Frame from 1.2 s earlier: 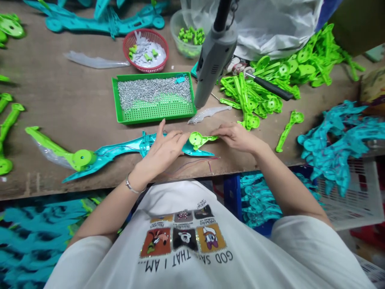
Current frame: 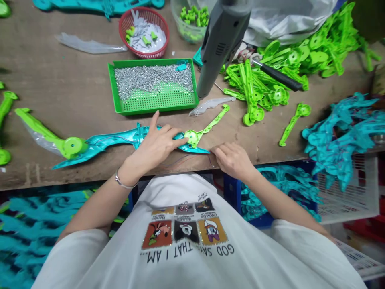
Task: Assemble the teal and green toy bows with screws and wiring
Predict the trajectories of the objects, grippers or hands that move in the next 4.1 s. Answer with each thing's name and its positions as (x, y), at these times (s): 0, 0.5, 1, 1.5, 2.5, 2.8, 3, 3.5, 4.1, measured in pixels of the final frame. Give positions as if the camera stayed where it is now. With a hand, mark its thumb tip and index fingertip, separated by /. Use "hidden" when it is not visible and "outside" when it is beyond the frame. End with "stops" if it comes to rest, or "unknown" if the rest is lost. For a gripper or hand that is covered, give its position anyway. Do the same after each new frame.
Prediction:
green bow limb lower half: (206, 129) (206, 129) (206, 134) (202, 139) (200, 139) (199, 140) (199, 141) (197, 141) (204, 136)
thin red and blue wire: (196, 157) (220, 129) (186, 119) (175, 117) (176, 119) (178, 126) (179, 128) (179, 131) (178, 132)
teal toy bow body: (138, 136) (138, 136) (136, 139) (132, 141) stops
left hand: (177, 142)/(188, 139) (178, 186)/(182, 183) (205, 158)/(202, 139) (199, 138)/(197, 142) (200, 141)/(197, 137) (195, 146)/(195, 139) (195, 146)/(195, 142) (196, 147)/(201, 143) (194, 147)/(201, 141)
right hand: (217, 153)/(213, 155) (216, 129)/(214, 129) (203, 130)/(204, 122) (200, 133)/(199, 118) (198, 136)/(205, 128) (201, 138)/(201, 130) (201, 138)/(200, 131) (201, 137)/(200, 132) (203, 141)/(196, 136)

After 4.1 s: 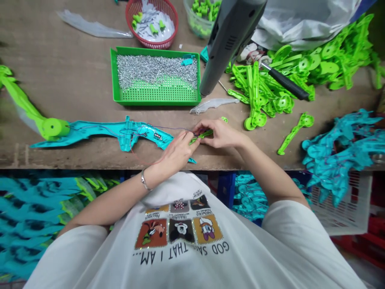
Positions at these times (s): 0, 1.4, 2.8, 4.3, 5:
left hand: (191, 146)/(199, 140) (191, 142)/(190, 143) (188, 150)/(197, 150) (190, 150)/(195, 150) (186, 150)/(193, 148)
right hand: (201, 141)/(194, 135) (198, 148)/(196, 136) (212, 137)/(212, 136) (216, 130)/(214, 131) (220, 133)/(214, 132)

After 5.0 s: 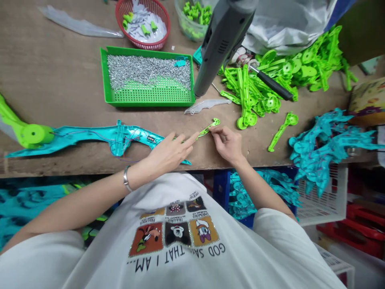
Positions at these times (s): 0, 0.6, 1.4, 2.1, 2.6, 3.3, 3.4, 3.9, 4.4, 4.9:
green bow limb lower half: (204, 132) (188, 142) (186, 144) (184, 144) (201, 132) (202, 132) (202, 132) (202, 132) (202, 132) (191, 139)
clear plastic blade insert: (206, 104) (206, 104) (206, 104) (206, 104) (206, 104) (206, 104) (206, 104) (206, 104) (206, 104) (207, 113)
thin red and blue wire: hidden hidden (135, 164) (128, 160) (170, 140) (166, 139) (164, 139) (120, 128) (126, 124) (124, 118)
left hand: (183, 150)/(189, 148) (185, 153)/(177, 150) (178, 142)/(177, 142) (166, 147)/(169, 149) (164, 139)/(165, 144) (160, 138)/(160, 142) (158, 140)/(160, 142) (152, 135)/(155, 137) (161, 130)/(162, 127) (158, 127)/(161, 129)
right hand: (214, 133)/(209, 132) (191, 141)/(188, 142) (189, 141)/(188, 142) (189, 141)/(188, 141) (179, 146)/(173, 149) (176, 145)/(168, 143) (176, 145)/(165, 142) (175, 145)/(163, 142) (178, 145)/(163, 145) (198, 105)/(208, 108)

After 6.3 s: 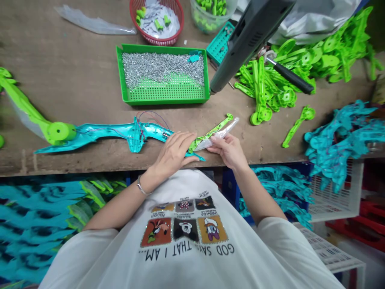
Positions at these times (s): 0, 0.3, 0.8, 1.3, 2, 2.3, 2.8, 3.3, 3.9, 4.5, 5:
green bow limb lower half: (209, 134) (209, 134) (213, 130) (208, 135) (208, 133) (208, 134) (210, 133) (224, 124) hidden hidden hidden
green bow limb cover half: (261, 98) (261, 98) (261, 98) (261, 98) (261, 98) (261, 98) (260, 88) (237, 125) (211, 133) stops
clear plastic blade insert: (215, 136) (214, 137) (216, 135) (213, 137) (214, 136) (214, 136) (216, 136) (225, 129) (215, 137) stops
left hand: (198, 159)/(199, 136) (200, 159)/(199, 136) (199, 159)/(202, 139) (196, 156)/(201, 145) (197, 156)/(202, 145) (197, 153)/(202, 144) (195, 150)/(203, 144) (213, 156)/(214, 129) (201, 143)/(203, 139) (203, 144)/(203, 134) (201, 148)/(204, 131)
right hand: (210, 137)/(212, 136) (209, 138)/(211, 137) (205, 137)/(210, 137) (227, 115)/(231, 122) (223, 118)/(231, 120) (224, 117)/(235, 118) (258, 97)/(263, 90) (230, 128)/(232, 122) (232, 113)/(232, 112) (227, 115)/(230, 114) (227, 114)/(233, 114)

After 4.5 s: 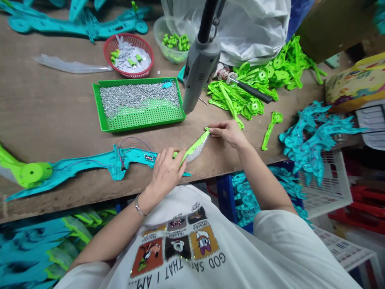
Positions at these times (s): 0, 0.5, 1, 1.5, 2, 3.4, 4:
green bow limb cover half: (192, 148) (195, 147) (197, 145) (193, 148) (194, 145) (177, 146) (173, 142)
clear plastic blade insert: (197, 152) (198, 151) (194, 156) (193, 157) (198, 151) (182, 150) (176, 147)
teal toy bow body: (117, 161) (117, 160) (111, 161) (111, 161) (111, 161) (111, 161) (72, 166)
left hand: (186, 160)/(186, 150) (186, 164)/(186, 147) (184, 154)/(182, 141) (181, 165)/(178, 159) (171, 164)/(173, 156) (168, 157)/(167, 146) (165, 160)/(165, 140)
right hand: (205, 130)/(209, 128) (206, 129)/(211, 128) (193, 145)/(196, 142) (193, 145)/(197, 139) (184, 153)/(190, 143) (191, 118)/(194, 123) (179, 105)/(194, 75)

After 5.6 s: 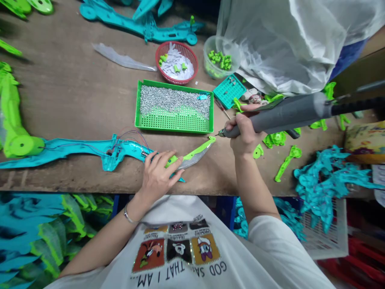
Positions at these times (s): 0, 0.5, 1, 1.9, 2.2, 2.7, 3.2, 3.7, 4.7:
green bow limb cover half: (192, 153) (193, 153) (193, 152) (192, 153) (192, 153) (191, 154) (186, 156) (190, 154) (180, 159)
gray electric screwdriver: (282, 116) (262, 118) (264, 95) (232, 83) (229, 80) (260, 134) (229, 143) (235, 89) (236, 138)
left hand: (181, 167)/(182, 160) (180, 167)/(182, 160) (180, 168)/(182, 160) (181, 168)/(182, 160) (180, 168)/(183, 159) (184, 166)/(185, 157) (184, 165)/(185, 157) (182, 174)/(182, 159) (173, 171)/(176, 158)
right hand: (241, 113)/(242, 111) (227, 118)/(230, 121) (225, 99)/(226, 96) (202, 83)/(206, 83) (200, 82)/(205, 83) (217, 135)/(223, 130) (192, 146)/(197, 145) (203, 88)/(206, 85) (189, 145)/(193, 133)

